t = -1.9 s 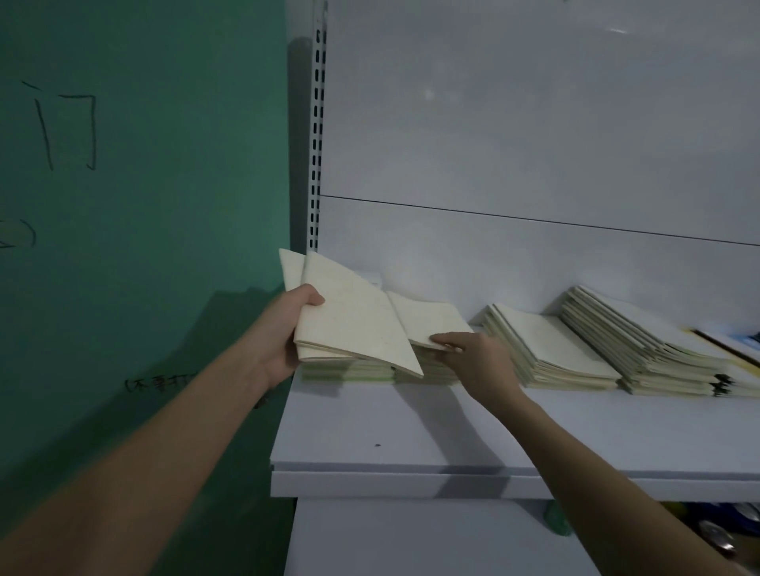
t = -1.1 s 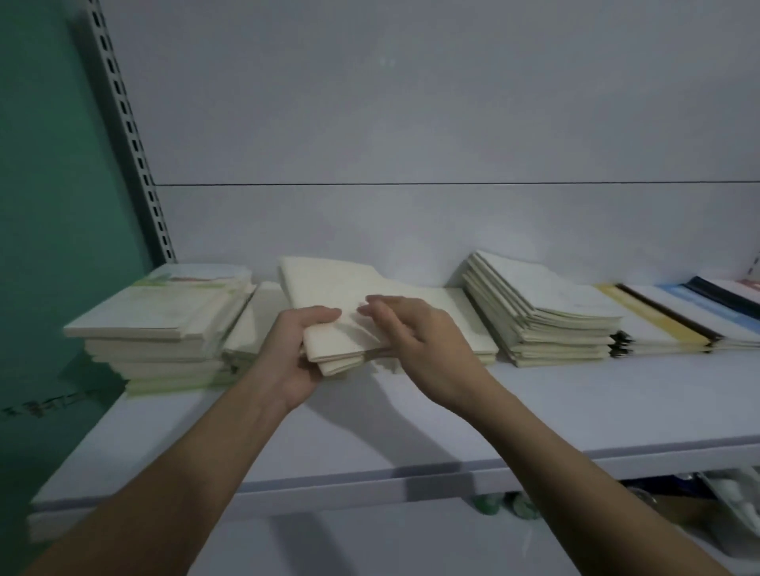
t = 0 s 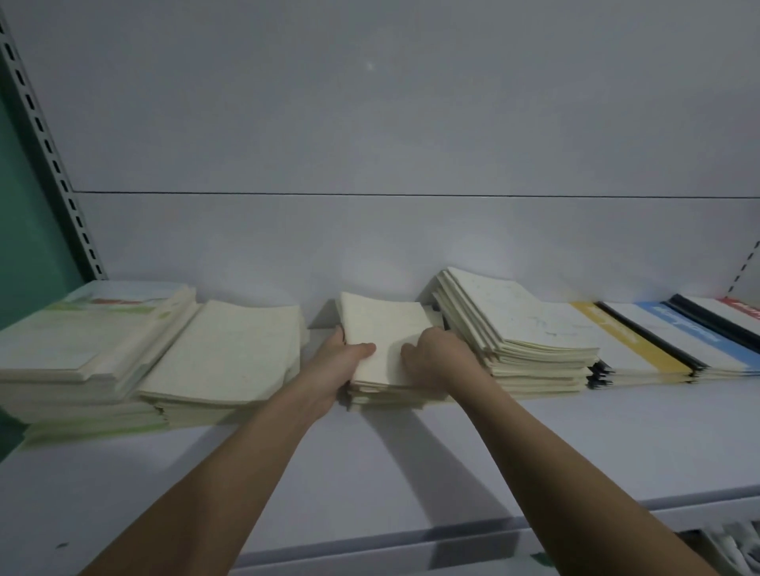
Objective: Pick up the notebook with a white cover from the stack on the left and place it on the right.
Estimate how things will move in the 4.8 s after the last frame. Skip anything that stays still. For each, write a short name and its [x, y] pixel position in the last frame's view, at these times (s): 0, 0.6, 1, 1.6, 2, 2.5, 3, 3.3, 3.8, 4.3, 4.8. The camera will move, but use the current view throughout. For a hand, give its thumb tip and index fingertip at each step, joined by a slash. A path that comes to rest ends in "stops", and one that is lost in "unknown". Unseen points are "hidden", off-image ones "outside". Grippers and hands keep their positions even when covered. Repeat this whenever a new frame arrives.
bunch of cream-white notebooks: [387, 338] [387, 335] [391, 335] [400, 339] stops
bunch of cream-white notebooks: [232, 352] [232, 352] [232, 352] [232, 352] [232, 352] [232, 352] [134, 319] [122, 302] [73, 322] [76, 340] [93, 334]
left hand: [372, 347]/[368, 333] [375, 339]/[366, 317] [364, 318]/[347, 302] [378, 380]/[359, 336] [334, 382]/[339, 340] [115, 335]/[129, 330] [79, 261]/[129, 320] [61, 308]/[84, 299] [12, 332]/[35, 296] [5, 271]/[76, 307] [8, 326]/[32, 312]
right hand: [411, 344]/[426, 350] [392, 326]/[420, 330] [406, 328]/[446, 322] [437, 382]/[428, 405] [407, 405]/[401, 425] [158, 427]/[200, 344] [92, 330]/[70, 290] [84, 400]/[158, 282] [196, 409]/[196, 365] [49, 343]/[48, 305] [148, 377]/[195, 350]

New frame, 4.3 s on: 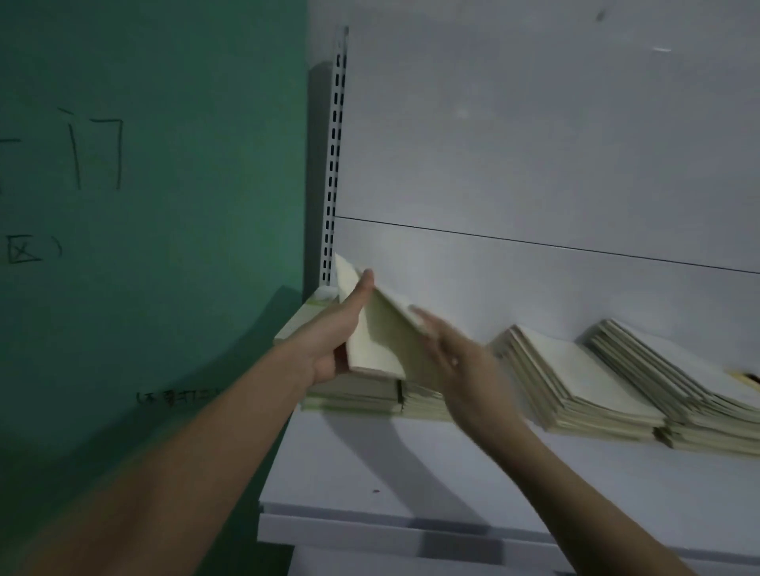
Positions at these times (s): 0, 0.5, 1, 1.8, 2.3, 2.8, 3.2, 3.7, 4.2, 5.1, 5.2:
bunch of cream-white notebooks: [382, 333] [364, 330] [360, 325] [416, 335] [529, 373] [583, 364] [573, 360] [568, 362] [564, 361] [584, 366] [584, 366]
bunch of cream-white notebooks: hidden hidden hidden hidden [414, 362] [414, 362] [414, 362] [414, 362] [414, 362] [438, 364] [443, 363]
left hand: [385, 277]/[386, 308] [342, 314]/[340, 306] [333, 308]/[337, 303] [398, 331]/[398, 329] [513, 374]/[485, 351] [557, 363]/[560, 356] [570, 367]/[564, 350] [570, 367]/[533, 342] [566, 361]/[526, 339] [413, 407]/[425, 415] [427, 384]/[438, 402]
right hand: [423, 334]/[410, 306] [435, 370]/[435, 355] [485, 338]/[475, 364] [470, 339]/[481, 322] [569, 389]/[563, 392] [611, 374]/[615, 379] [591, 360]/[590, 371] [578, 354]/[597, 370] [573, 356]/[593, 367] [456, 410]/[450, 398] [470, 404]/[458, 380]

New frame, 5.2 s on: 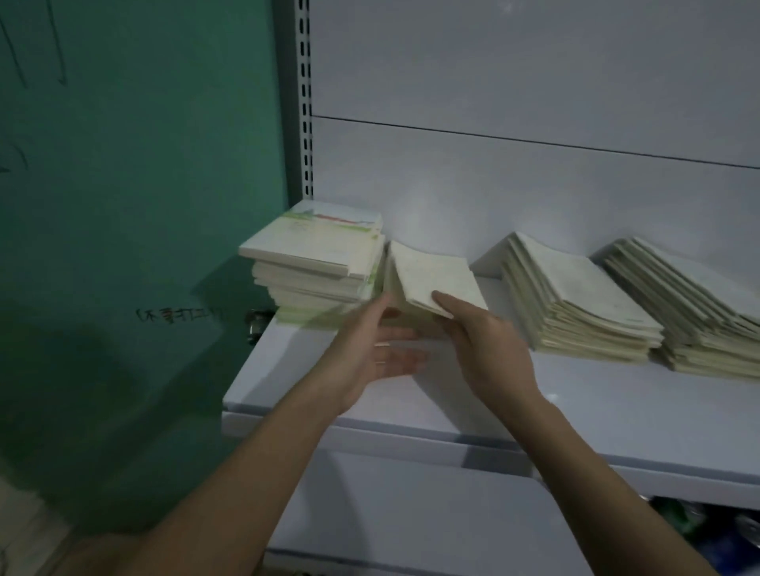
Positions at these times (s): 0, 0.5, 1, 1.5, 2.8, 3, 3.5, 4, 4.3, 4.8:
bunch of cream-white notebooks: [433, 283] [432, 226] [353, 225] [370, 235] [395, 228] [426, 224] [588, 254] [585, 281] stops
left hand: [397, 296]/[411, 315] [397, 227]/[403, 187] [323, 219]/[330, 184] [392, 205]/[383, 204] [370, 217]/[383, 205] [422, 220]/[417, 213] [576, 263]/[558, 239] [580, 274]/[561, 260] [570, 272]/[566, 270] [553, 240]/[526, 224]
right hand: [446, 318]/[435, 293] [504, 256]/[477, 253] [429, 317]/[429, 305] [398, 261]/[392, 230] [401, 264]/[385, 229] [437, 266]/[414, 239] [649, 273]/[645, 270] [618, 277]/[609, 287] [602, 286]/[596, 294] [630, 242]/[626, 220]

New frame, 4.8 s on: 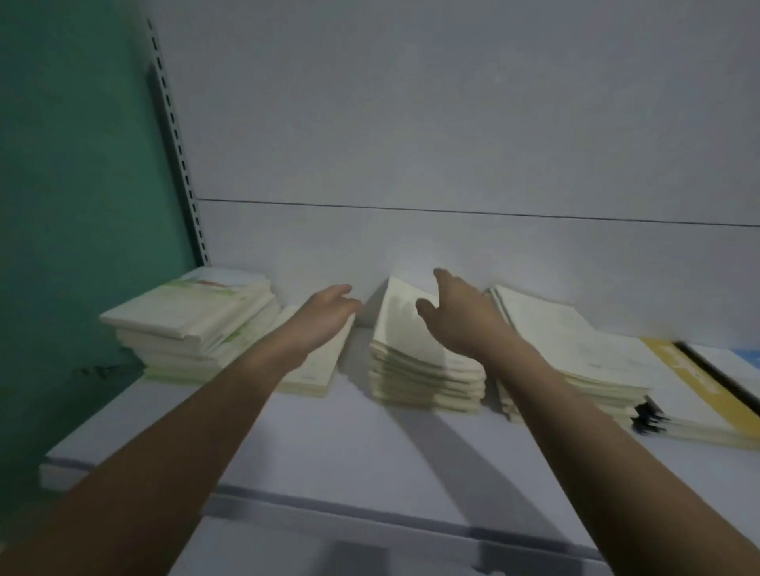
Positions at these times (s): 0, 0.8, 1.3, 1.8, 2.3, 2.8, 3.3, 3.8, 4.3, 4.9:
bunch of cream-white notebooks: [318, 360] [280, 346] [230, 331] [159, 308] [148, 309] [155, 304] [142, 309] [120, 321] [177, 309] [402, 301]
left hand: [358, 300]/[352, 285] [190, 377]/[204, 382] [215, 342]/[239, 335] [132, 316]/[150, 291] [121, 321]/[144, 297] [165, 307]/[184, 301] [119, 311]/[133, 291] [97, 318]/[118, 299] [201, 311]/[223, 295] [380, 305]/[379, 296]
right hand: [422, 299]/[436, 277] [246, 384]/[268, 356] [180, 410]/[180, 349] [221, 383]/[259, 332] [261, 338]/[262, 356] [131, 352]/[143, 316] [231, 387]/[271, 345] [252, 302]/[248, 328] [158, 347]/[180, 317] [431, 309]/[438, 317]

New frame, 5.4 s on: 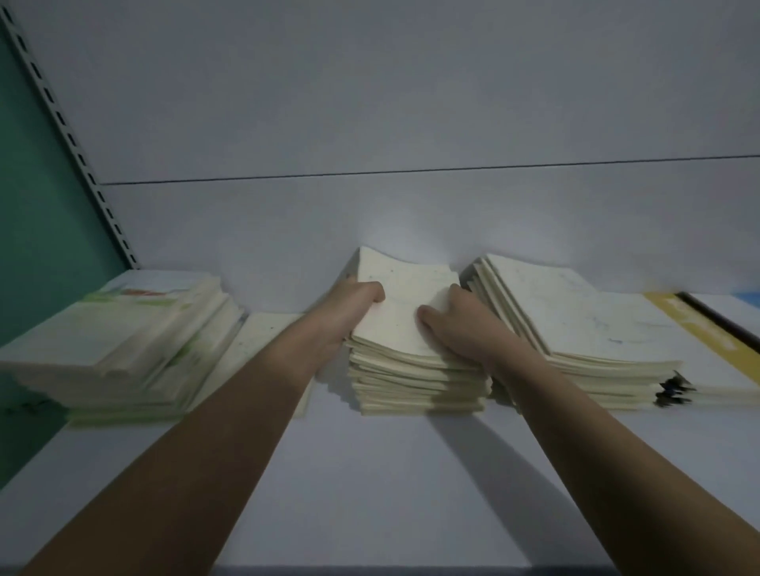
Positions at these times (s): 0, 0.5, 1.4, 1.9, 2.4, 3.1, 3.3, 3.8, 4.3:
bunch of cream-white notebooks: [252, 347] [252, 347] [169, 396] [88, 316] [55, 379] [191, 212] [375, 265] [410, 308] [418, 322]
left hand: [380, 296]/[384, 292] [243, 342]/[257, 329] [184, 400]/[218, 402] [75, 319]/[98, 283] [27, 374]/[62, 335] [160, 252]/[181, 221] [308, 272]/[321, 239] [369, 299]/[381, 282] [369, 307]/[376, 277]
right hand: [421, 306]/[444, 303] [273, 303]/[270, 286] [156, 454]/[186, 413] [213, 421]/[246, 381] [257, 286]/[261, 302] [329, 201]/[349, 177] [427, 250]/[415, 243] [427, 297]/[453, 299] [441, 304]/[460, 292]

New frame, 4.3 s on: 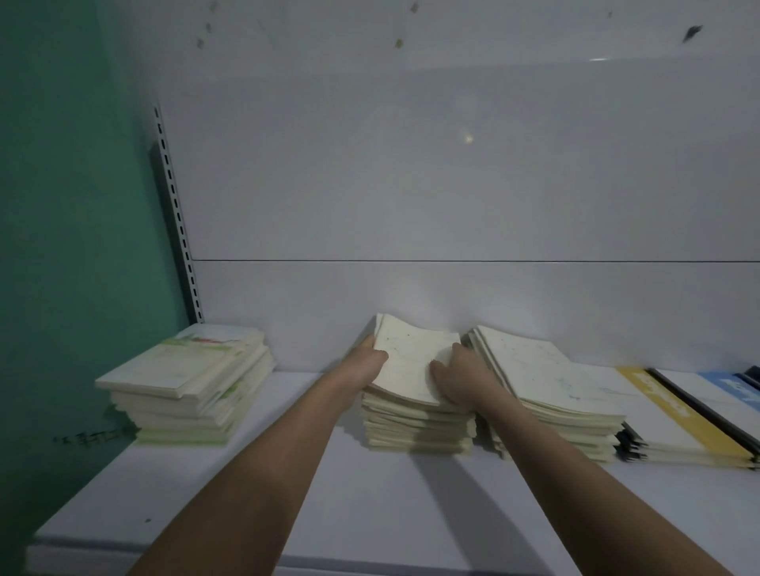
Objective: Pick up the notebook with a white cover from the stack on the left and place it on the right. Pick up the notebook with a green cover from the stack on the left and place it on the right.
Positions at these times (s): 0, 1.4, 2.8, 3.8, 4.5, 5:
bunch of green illustrated notebooks: [180, 360] [135, 358] [48, 372] [52, 354] [282, 413] [296, 401]
left hand: [381, 358]/[388, 337] [64, 364]/[94, 373] [62, 359]/[94, 360] [78, 334]/[108, 340] [248, 416]/[263, 405] [282, 434]/[282, 410]
right hand: [437, 361]/[453, 354] [98, 389]/[134, 354] [19, 420]/[43, 381] [14, 380]/[34, 359] [317, 415]/[313, 411] [323, 404]/[340, 415]

